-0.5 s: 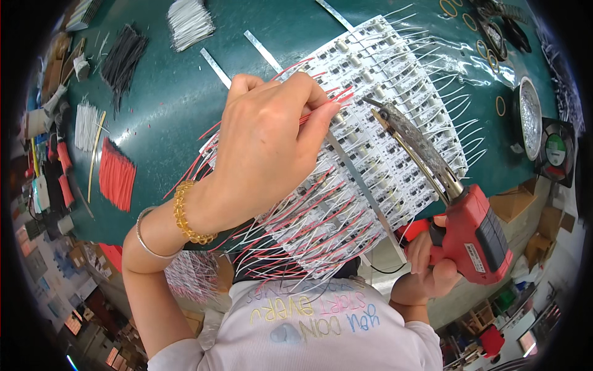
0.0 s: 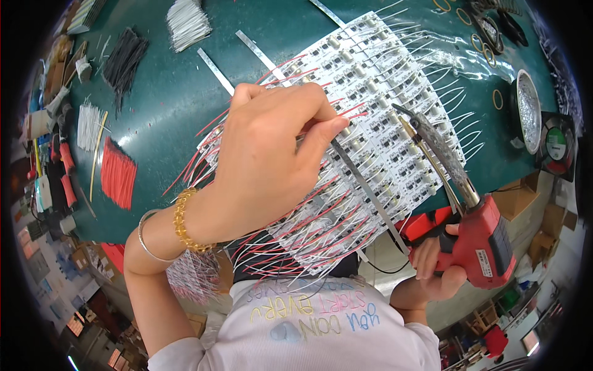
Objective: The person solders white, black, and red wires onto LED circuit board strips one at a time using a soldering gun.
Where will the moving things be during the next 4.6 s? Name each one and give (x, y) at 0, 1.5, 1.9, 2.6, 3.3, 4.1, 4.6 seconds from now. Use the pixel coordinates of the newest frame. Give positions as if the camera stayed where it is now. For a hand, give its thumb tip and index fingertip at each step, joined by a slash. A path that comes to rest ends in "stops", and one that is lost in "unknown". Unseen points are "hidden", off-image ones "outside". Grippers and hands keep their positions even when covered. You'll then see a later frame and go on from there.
red soldering gun: (475, 223) (449, 224) (460, 227) (457, 233) (459, 239) (451, 244) (458, 248)
small bunch of red wires: (310, 132) (314, 126) (313, 127) (321, 143) (318, 143) (336, 163) (334, 163)
left hand: (333, 122)/(321, 129) (336, 120)/(319, 127) (334, 122)/(320, 128) (340, 136)/(329, 138) (341, 134)/(327, 137) (348, 152)/(343, 160) (348, 152)/(343, 159)
right hand: (462, 286)/(445, 221) (426, 271)/(437, 224) (444, 286)/(435, 225) (442, 290)/(432, 237) (439, 294)/(434, 232) (434, 294)/(426, 245) (444, 300)/(436, 239)

